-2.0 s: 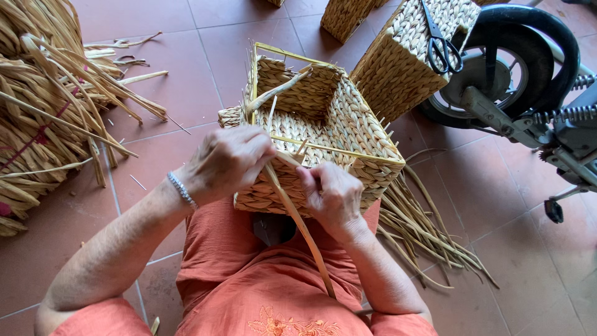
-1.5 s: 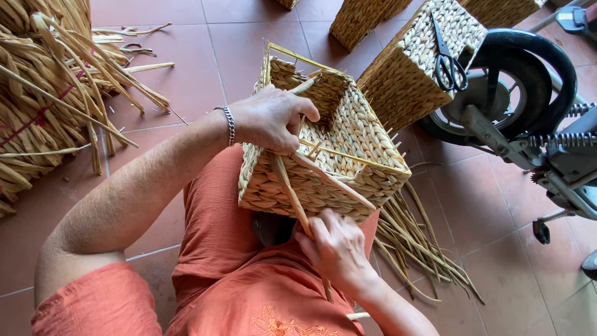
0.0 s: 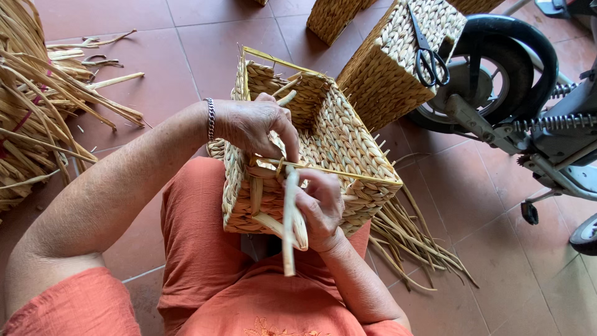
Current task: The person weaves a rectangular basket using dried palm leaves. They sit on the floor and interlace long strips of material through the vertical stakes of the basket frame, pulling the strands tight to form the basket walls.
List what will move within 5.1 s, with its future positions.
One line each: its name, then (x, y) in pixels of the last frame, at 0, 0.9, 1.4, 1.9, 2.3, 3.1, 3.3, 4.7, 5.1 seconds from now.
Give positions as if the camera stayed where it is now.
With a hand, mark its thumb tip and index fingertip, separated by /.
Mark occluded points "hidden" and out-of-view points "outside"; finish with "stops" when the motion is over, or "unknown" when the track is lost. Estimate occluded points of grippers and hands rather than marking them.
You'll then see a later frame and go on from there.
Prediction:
unfinished woven basket with wire rim: (306, 147) (315, 148) (310, 148) (308, 152) (324, 155) (322, 155) (326, 158) (324, 150) (326, 151)
long pale dried leaf strip: (291, 219) (295, 128) (364, 142) (374, 155) (335, 201) (346, 202) (383, 211) (213, 236) (210, 231)
left hand: (280, 167)/(293, 167) (301, 95)/(277, 80) (296, 164)/(294, 159) (336, 163)/(314, 177) (327, 119)/(328, 118) (300, 182)/(293, 172) (309, 180)/(313, 148) (270, 213)/(277, 202) (310, 136)/(308, 133)
right hand: (280, 203)/(288, 188) (280, 186)/(285, 170) (294, 192)/(295, 192) (336, 193)/(350, 180) (341, 212)/(346, 208) (346, 207)/(354, 212) (383, 220)/(413, 234) (332, 173)/(346, 174) (317, 162)/(342, 171)

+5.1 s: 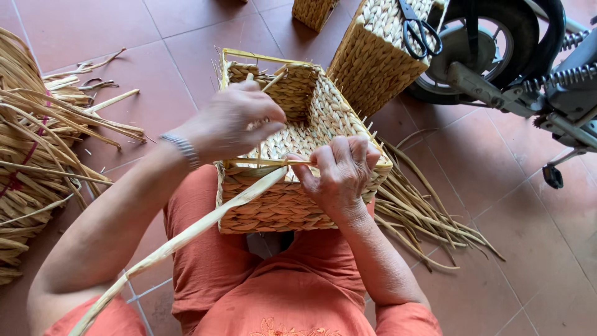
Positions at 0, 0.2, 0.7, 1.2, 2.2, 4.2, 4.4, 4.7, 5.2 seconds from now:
unfinished woven basket with wire rim: (298, 145) (298, 149) (299, 145) (296, 144) (300, 143) hidden hidden (296, 180) (296, 180)
long pale dried leaf strip: (182, 239) (182, 239) (166, 249) (163, 255) (207, 257) (216, 277) stops
wide tan dried leaf strip: hidden hidden hidden hidden hidden (410, 205) (402, 155) (357, 143) (327, 147)
left hand: (279, 133)/(278, 130) (305, 159)/(307, 155) (252, 157)/(242, 154) (244, 184)/(247, 167) (263, 161)/(278, 145) unknown
right hand: (291, 158)/(317, 163) (292, 160)/(317, 164) (281, 176)/(272, 149) (275, 175)/(263, 155) (283, 168)/(272, 144) (390, 176)/(393, 168) (399, 167)/(410, 151) (359, 159)/(366, 138) (339, 160)/(335, 148)

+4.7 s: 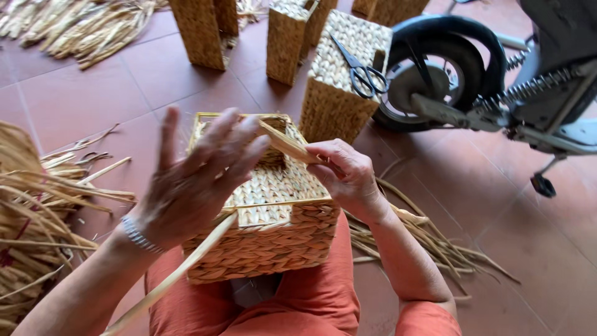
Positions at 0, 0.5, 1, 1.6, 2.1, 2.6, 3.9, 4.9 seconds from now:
wide tan dried leaf strip: (303, 154) (273, 160) (273, 165) (254, 145) (271, 164) (265, 166) (277, 165) (279, 170)
left hand: (246, 168)/(255, 138) (223, 157)/(235, 129) (246, 182)/(247, 182) (209, 150)/(219, 128) (261, 185)/(259, 159) (261, 171)/(262, 154) (257, 176)/(255, 169) (278, 181)/(286, 146)
right hand: (310, 168)/(309, 148) (291, 172)/(286, 162) (289, 154)/(288, 147) (278, 148)/(277, 144) (279, 153)/(277, 143) (273, 159)/(271, 150) (294, 160)/(296, 154) (288, 159)/(288, 152)

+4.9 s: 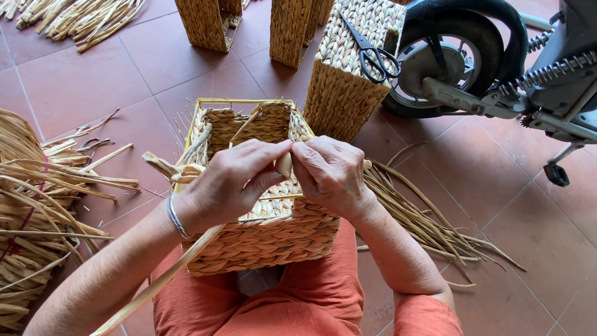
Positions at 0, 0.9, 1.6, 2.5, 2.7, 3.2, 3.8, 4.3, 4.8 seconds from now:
unfinished woven basket with wire rim: (261, 194) (261, 194) (261, 194) (261, 194) (261, 194) (261, 194) (250, 181) (250, 178) (255, 175)
long pale dried leaf strip: (160, 283) (160, 283) (160, 283) (160, 283) (160, 283) (160, 283) (80, 309) (196, 333) (217, 332)
wide tan dried leaf strip: (284, 165) (275, 150) (270, 167) (251, 157) (240, 155) (93, 225) (109, 240) (120, 250) (141, 260)
left hand: (283, 177)/(290, 140) (217, 151)/(212, 145) (241, 175)/(230, 173) (220, 162)/(233, 136) (215, 152)/(228, 135) outside (6, 232)/outside (213, 218)/(206, 207) (226, 224)/(224, 203)
right hand: (292, 154)/(293, 146) (327, 148)/(329, 146) (297, 167)/(301, 168) (266, 160)/(269, 168) (252, 167)/(252, 163) (258, 271)/(256, 259) (234, 219)/(215, 209) (244, 226)/(230, 220) (246, 231)/(234, 221)

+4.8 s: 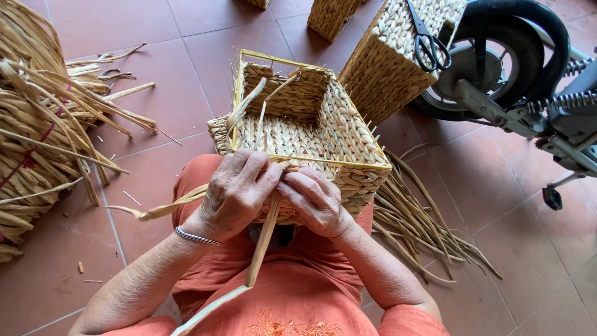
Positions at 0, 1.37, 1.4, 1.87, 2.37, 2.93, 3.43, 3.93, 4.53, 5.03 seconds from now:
unfinished woven basket with wire rim: (306, 142) (297, 138) (296, 138) (294, 141) (295, 137) (289, 138) (284, 139) (285, 138) (295, 141) (296, 140)
long pale dried leaf strip: (250, 283) (116, 137) (116, 137) (217, 170) (113, 196) (156, 181) (121, 198) (131, 239) (159, 225) (159, 225)
wide tan dried leaf strip: (187, 199) (217, 215) (217, 215) (214, 222) (237, 198) (145, 199) (153, 333) (253, 200) (287, 155) (286, 154)
left hand: (274, 183)/(279, 162) (221, 161)/(203, 131) (224, 162)/(208, 139) (218, 165)/(220, 170) (229, 208)/(224, 194) (67, 211)/(59, 190) (134, 199)/(134, 187) (252, 209)/(247, 179) (252, 155)/(258, 149) (249, 153)/(259, 149)
right hand: (287, 195)/(282, 182) (265, 173)/(267, 158) (265, 169)/(268, 158) (267, 155)/(275, 156) (266, 154)/(262, 146) (264, 179)/(251, 166) (265, 192)/(259, 183) (269, 190)/(262, 184) (278, 199)/(279, 197) (270, 198)/(279, 193)

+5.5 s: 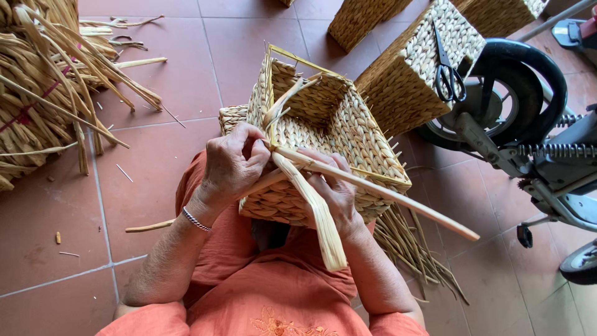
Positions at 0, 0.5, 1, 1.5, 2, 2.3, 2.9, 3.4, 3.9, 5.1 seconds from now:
wide tan dried leaf strip: (322, 201) (317, 192) (326, 195) (287, 188) (193, 115) (175, 101) (250, 134) (252, 152) (247, 159) (211, 151)
left hand: (258, 140)/(259, 138) (251, 129)/(252, 129) (263, 143)/(250, 146) (234, 117)/(227, 124) (135, 86)/(130, 93) (63, 42)/(55, 50) (267, 144)/(258, 120) (243, 151)/(244, 150) (239, 170)/(248, 157) (254, 242)/(249, 224)
right hand: (299, 184)/(308, 182) (302, 182)/(303, 170) (290, 177)/(299, 170) (290, 205)/(290, 163) (284, 190)/(299, 152) (301, 176)/(313, 139) (296, 169)/(300, 147) (288, 160)/(299, 149) (291, 163)/(296, 154) (286, 170)/(270, 155)

